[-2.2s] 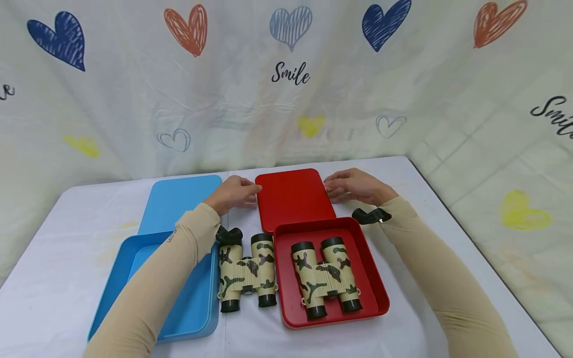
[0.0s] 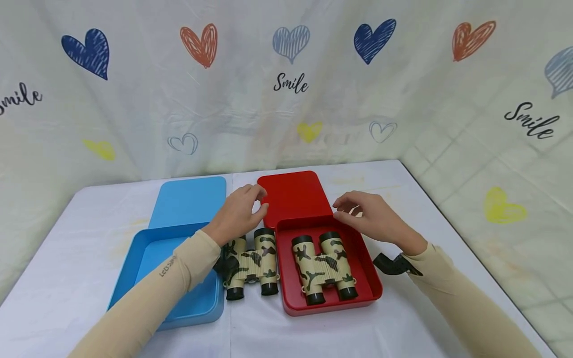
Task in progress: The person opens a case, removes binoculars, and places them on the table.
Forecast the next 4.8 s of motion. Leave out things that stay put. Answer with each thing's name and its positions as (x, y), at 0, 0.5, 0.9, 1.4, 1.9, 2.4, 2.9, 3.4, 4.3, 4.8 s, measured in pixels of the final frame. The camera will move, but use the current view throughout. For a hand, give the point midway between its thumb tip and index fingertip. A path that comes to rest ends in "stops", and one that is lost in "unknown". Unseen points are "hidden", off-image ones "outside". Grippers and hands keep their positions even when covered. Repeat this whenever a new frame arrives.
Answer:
left hand: (274, 203) (281, 209) (283, 212) (290, 222) (289, 232) (287, 238) stops
right hand: (343, 214) (340, 234) (334, 240) (329, 246) (329, 258) (326, 271) (327, 276) stops

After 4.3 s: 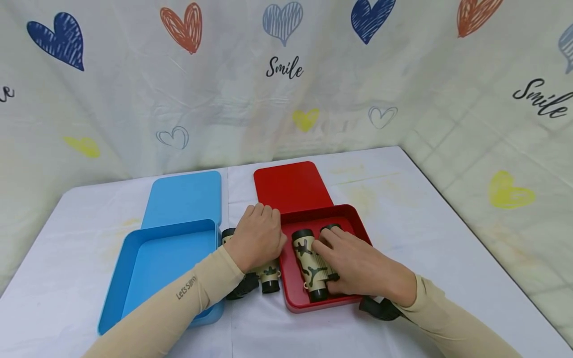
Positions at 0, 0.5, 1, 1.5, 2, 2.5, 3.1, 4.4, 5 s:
camouflage binoculars: (324, 263) (325, 264) (326, 262) (328, 261) (330, 259) (326, 257) (335, 250) (359, 238) (371, 234)
right hand: (328, 272) (329, 273) (331, 272) (334, 269) (335, 268) (332, 265) (340, 260) (368, 246) (380, 242)

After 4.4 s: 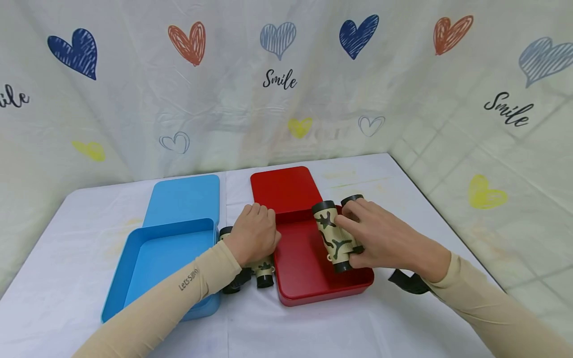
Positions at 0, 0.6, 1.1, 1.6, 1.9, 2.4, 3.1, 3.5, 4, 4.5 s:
camouflage binoculars: (346, 234) (358, 229) (363, 227) (369, 223) (371, 224) (375, 221) (386, 220) (390, 220) (390, 223) (386, 228)
right hand: (355, 241) (365, 237) (372, 233) (376, 230) (379, 229) (383, 226) (392, 226) (396, 226) (396, 230) (392, 233)

